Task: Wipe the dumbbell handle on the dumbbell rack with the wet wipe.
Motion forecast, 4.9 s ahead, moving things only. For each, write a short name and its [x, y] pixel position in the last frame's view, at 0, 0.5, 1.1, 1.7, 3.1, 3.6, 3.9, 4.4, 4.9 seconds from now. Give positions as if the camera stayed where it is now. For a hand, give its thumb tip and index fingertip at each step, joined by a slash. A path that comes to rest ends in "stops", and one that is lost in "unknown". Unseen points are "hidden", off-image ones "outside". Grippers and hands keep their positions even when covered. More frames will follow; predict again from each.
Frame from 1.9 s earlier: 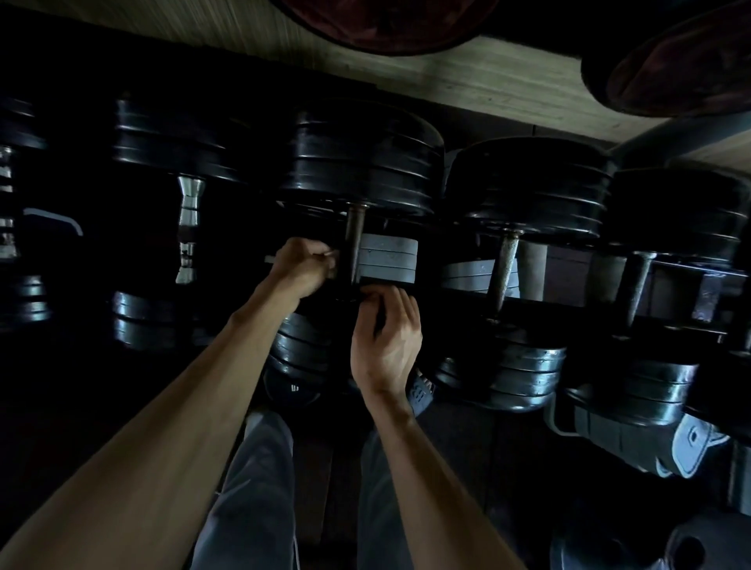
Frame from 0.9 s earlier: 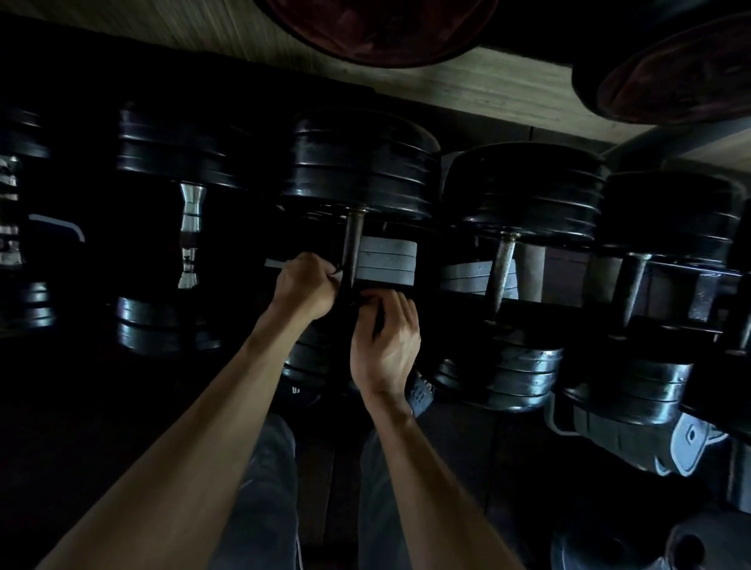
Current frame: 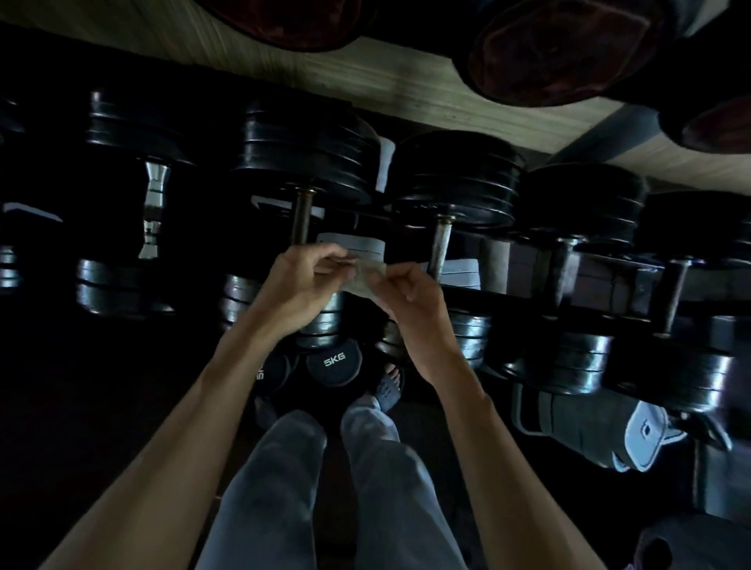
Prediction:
small white wet wipe: [363, 277] [475, 293] [448, 278] [444, 276] [450, 254] [449, 250] [452, 247] [455, 243] [455, 235]
left hand: [351, 272]/[358, 263] [415, 293]/[415, 290] [421, 279]/[421, 281] [420, 282]/[422, 290] [420, 288]/[426, 289] stops
right hand: [370, 279]/[376, 281] [484, 300]/[476, 287] [449, 283]/[445, 293] [445, 282]/[438, 289] [452, 256]/[445, 268] [449, 255]/[438, 257] [449, 252]/[433, 251] [459, 244]/[451, 260] [462, 242]/[448, 248]

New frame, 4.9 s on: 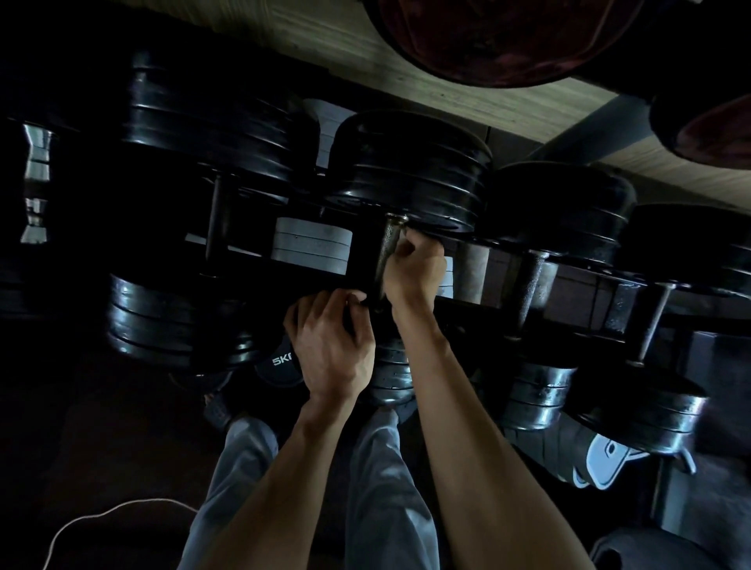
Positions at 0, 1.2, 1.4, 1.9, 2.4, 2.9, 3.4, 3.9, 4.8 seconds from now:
small white wet wipe: [402, 240] [400, 274] [346, 237] [380, 228] [392, 229] [384, 233] [384, 231] [385, 241] [386, 244]
left hand: [354, 302]/[367, 299] [393, 270]/[389, 269] [345, 237]/[348, 232] [380, 230]/[380, 223] [395, 237]/[391, 226] [387, 233]/[382, 237] [384, 237]/[380, 239] [390, 248]/[379, 252] [388, 251]/[384, 253]
right hand: [412, 248]/[391, 256] [428, 284]/[420, 272] [426, 299]/[417, 284] [426, 304]/[412, 293] [422, 305]/[409, 297] stops

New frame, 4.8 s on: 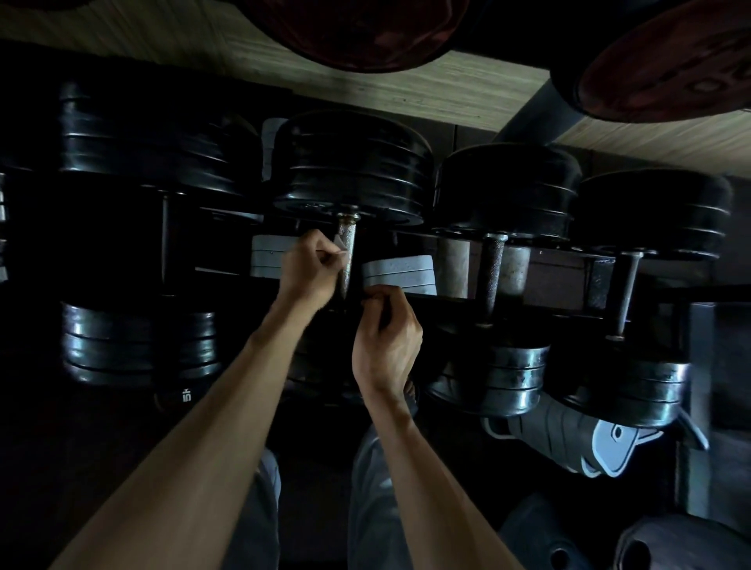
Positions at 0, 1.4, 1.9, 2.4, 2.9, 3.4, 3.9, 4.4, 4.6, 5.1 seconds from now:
small white wet wipe: [339, 244] [336, 267] [333, 270] [333, 277] [331, 273] [335, 282] [332, 287] [330, 298] [375, 296] [449, 332]
left hand: [343, 251]/[338, 253] [336, 272]/[330, 272] [338, 279]/[329, 281] [336, 276]/[329, 292] [331, 278]/[321, 302] [340, 282]/[336, 302] [336, 292]/[329, 305] [337, 299]/[340, 296] [372, 313]/[378, 302] [440, 325]/[436, 315]
right hand: [377, 301]/[365, 295] [378, 301]/[363, 295] [378, 302]/[364, 296] [380, 301]/[365, 293] [379, 299]/[364, 295] [381, 301]/[365, 295] [379, 301]/[365, 296] [375, 300]/[362, 293] [377, 295]/[373, 277] [458, 339]/[450, 319]

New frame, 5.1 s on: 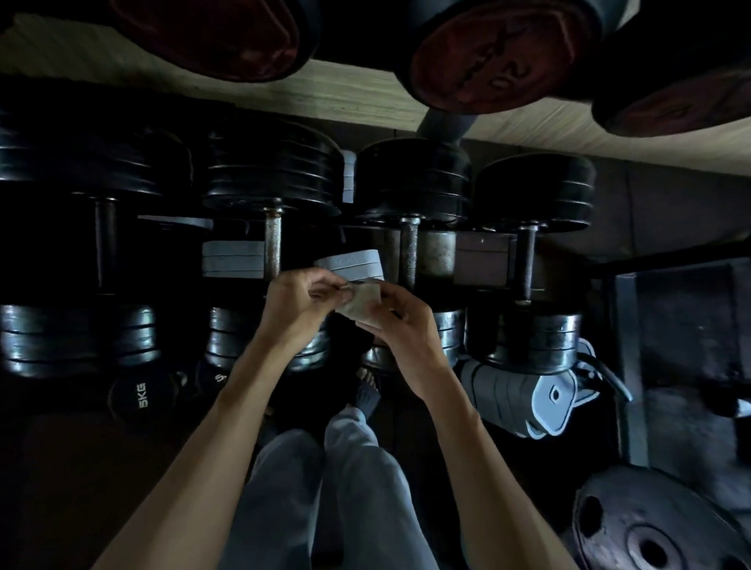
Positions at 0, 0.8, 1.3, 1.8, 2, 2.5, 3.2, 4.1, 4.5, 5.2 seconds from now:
small white wet wipe: [360, 301] [424, 274] [425, 288] [417, 278] [418, 276] [419, 281] [418, 262] [418, 255] [424, 252] [418, 236]
left hand: [350, 294]/[348, 287] [388, 275]/[389, 274] [387, 276]/[392, 281] [387, 277]/[392, 285] [385, 278]/[391, 286] [385, 278]/[391, 283] [387, 281]/[394, 288] [388, 280]/[396, 283] [386, 282]/[396, 288] [386, 281]/[398, 282]
right hand: [367, 306]/[362, 290] [414, 285]/[407, 288] [420, 284]/[419, 281] [428, 283]/[414, 286] [424, 278]/[413, 284] [426, 281]/[412, 277] [426, 268]/[411, 267] [424, 257]/[414, 257] [424, 249]/[418, 245] [426, 244]/[419, 238]

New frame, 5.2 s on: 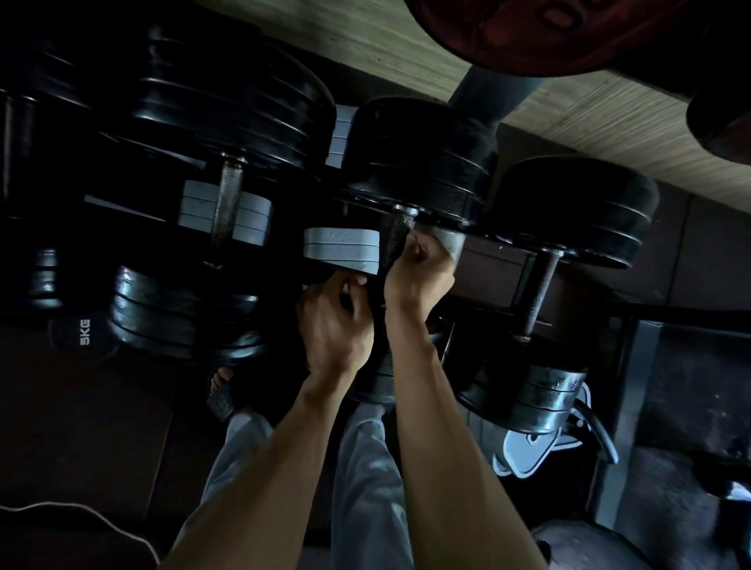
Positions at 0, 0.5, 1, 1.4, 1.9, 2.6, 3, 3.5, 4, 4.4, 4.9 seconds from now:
small white wet wipe: [411, 230] [412, 227] [418, 219] [419, 220] [401, 261] [377, 218] [390, 217] [401, 226] [391, 224] [397, 235] [385, 233]
left hand: [351, 280]/[369, 282] [351, 280]/[371, 283] [351, 281]/[370, 284] [351, 281]/[368, 281] [411, 253]/[408, 249] [385, 215]/[393, 224] [395, 220]/[386, 219] [407, 231]/[401, 224] [394, 228]/[389, 235] [398, 244]/[393, 247] [391, 234]/[378, 222]
right hand: [418, 243]/[411, 233] [420, 236]/[414, 233] [417, 228]/[413, 225] [419, 226]/[415, 224] [426, 258]/[421, 251] [439, 295]/[412, 301] [438, 298]/[411, 300] [434, 302]/[409, 304] [434, 302]/[410, 308] stops

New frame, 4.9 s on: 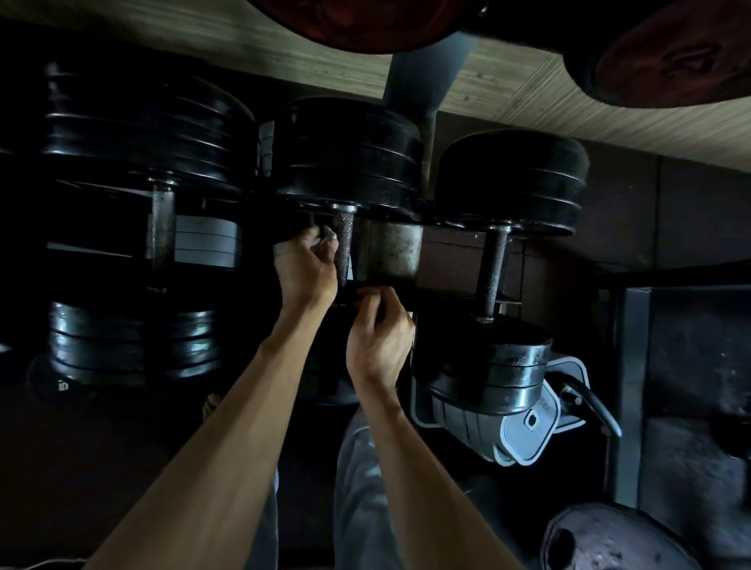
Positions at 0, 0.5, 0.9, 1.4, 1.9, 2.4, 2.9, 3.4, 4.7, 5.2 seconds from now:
small white wet wipe: [326, 234] [329, 233] [326, 240] [327, 250] [330, 254] [325, 258] [325, 264] [322, 270] [504, 291] [503, 289]
left hand: [330, 234]/[319, 224] [326, 230]/[324, 226] [324, 241]/[338, 260] [327, 247]/[333, 258] [331, 253]/[335, 257] [325, 255]/[329, 263] [324, 269]/[332, 283] [323, 268]/[323, 280] [472, 297]/[471, 297] unknown
right hand: [380, 293]/[361, 307] [380, 295]/[361, 308] [380, 294]/[361, 307] [379, 295]/[362, 308] [379, 294]/[361, 307] [381, 294]/[362, 307] [379, 295]/[361, 308] [378, 293]/[359, 306] [509, 298]/[497, 296] [502, 289]/[485, 297]

